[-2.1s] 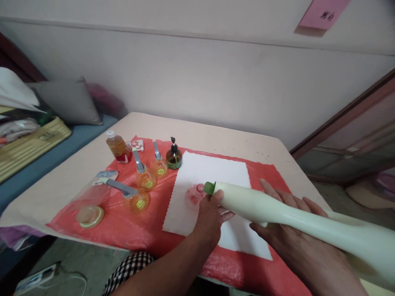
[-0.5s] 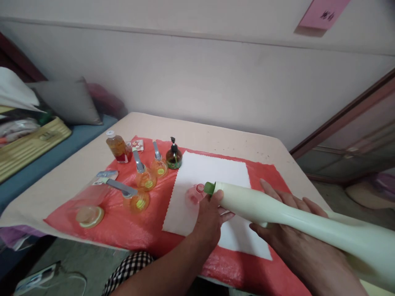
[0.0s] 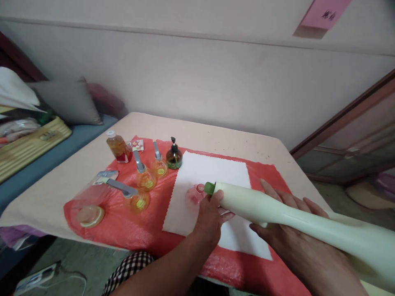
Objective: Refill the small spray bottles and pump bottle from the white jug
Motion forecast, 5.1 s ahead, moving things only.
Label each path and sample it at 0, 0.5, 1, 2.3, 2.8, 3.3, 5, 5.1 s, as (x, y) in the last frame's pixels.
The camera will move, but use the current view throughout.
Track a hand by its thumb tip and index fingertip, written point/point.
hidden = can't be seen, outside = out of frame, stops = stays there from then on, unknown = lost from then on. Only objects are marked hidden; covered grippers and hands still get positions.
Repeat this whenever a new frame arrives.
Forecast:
white detergent jug with green spout: (302, 224) (303, 224) (303, 224) (303, 223) (304, 224) (298, 200) (222, 157) (222, 157)
pink round spray bottle: (194, 197) (194, 197) (194, 197) (194, 197) (194, 197) (194, 197) (202, 196) (210, 199)
grey trigger spray head: hidden hidden hidden hidden hidden (239, 197) (275, 173) (300, 171)
left hand: (221, 189)/(224, 187) (221, 190)/(224, 187) (221, 190)/(224, 188) (221, 190)/(224, 187) (221, 190)/(224, 188) (229, 188)/(227, 188) (204, 201)/(200, 194) (207, 206)/(204, 195)
right hand: (260, 215)/(257, 186) (259, 215)/(258, 185) (262, 214)/(259, 183) (258, 216)/(257, 185) (257, 217)/(257, 185) (275, 209)/(290, 197) (258, 180)/(256, 175) (281, 179)/(276, 170)

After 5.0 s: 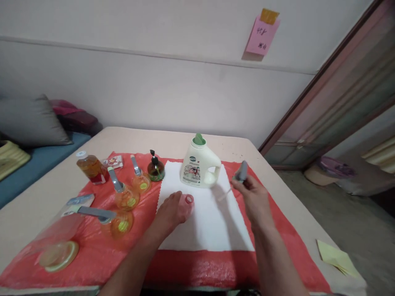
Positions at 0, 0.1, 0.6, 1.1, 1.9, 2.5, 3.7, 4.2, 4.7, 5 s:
pink round spray bottle: (186, 206) (193, 207) (200, 206) (201, 207) (210, 211) (215, 213) (236, 170) stops
grey trigger spray head: (241, 173) (252, 171) (230, 183) (221, 188) (252, 182) (256, 180) (253, 157) (248, 156) stops
yellow round spray bottle: (120, 223) (120, 223) (120, 223) (120, 223) (120, 223) (120, 223) (120, 223) (120, 223) (116, 231) (161, 225)
grey trigger spray head: (96, 214) (96, 214) (96, 214) (96, 214) (96, 214) (96, 214) (96, 214) (96, 214) (91, 219) (163, 194)
left hand: (188, 210)/(184, 203) (191, 215)/(188, 204) (201, 219)/(196, 193) (199, 216)/(197, 193) (192, 193)/(205, 201) (202, 198)/(217, 209) (208, 223)/(210, 210) (210, 218)/(209, 213) (200, 228)/(209, 221) (216, 249)/(223, 247)
right hand: (231, 181)/(230, 177) (244, 178)/(241, 170) (221, 195)/(221, 183) (209, 198)/(211, 187) (235, 186)/(231, 187) (242, 185)/(239, 186) (244, 155)/(247, 156) (216, 182)/(222, 181) (126, 224)/(127, 225) (153, 205)/(156, 202)

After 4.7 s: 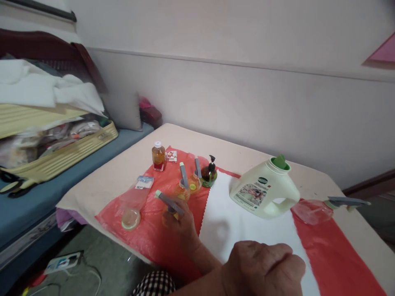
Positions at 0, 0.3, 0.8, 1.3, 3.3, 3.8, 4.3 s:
white detergent jug with green spout: (264, 189) (264, 189) (264, 189) (264, 189) (374, 238) outside outside
yellow round spray bottle: (172, 219) (210, 234) (276, 248) (283, 258) (233, 224) stops
grey trigger spray head: (169, 203) (232, 207) (354, 234) (366, 232) (318, 257) hidden hidden
left hand: (292, 277)/(301, 273) outside (284, 261)/(292, 235) (310, 274)/(277, 231) (327, 284)/(297, 245) (315, 258)/(290, 233) (302, 250)/(280, 230)
right hand: (202, 225)/(197, 223) (222, 215)/(221, 212) (332, 236)/(311, 229) (346, 236)/(324, 235) (323, 219)/(380, 199) unknown

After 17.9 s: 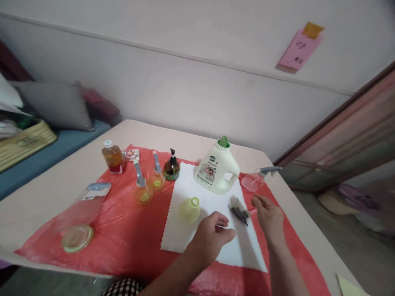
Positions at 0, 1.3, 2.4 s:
yellow round spray bottle: (190, 210) (210, 211) (222, 217)
grey trigger spray head: (239, 212) (281, 197) (244, 198)
left hand: (235, 233)/(231, 226) (206, 223)/(209, 204) (224, 217)/(220, 199)
right hand: (251, 198)/(250, 196) (275, 203)/(271, 196) (236, 203)/(228, 198)

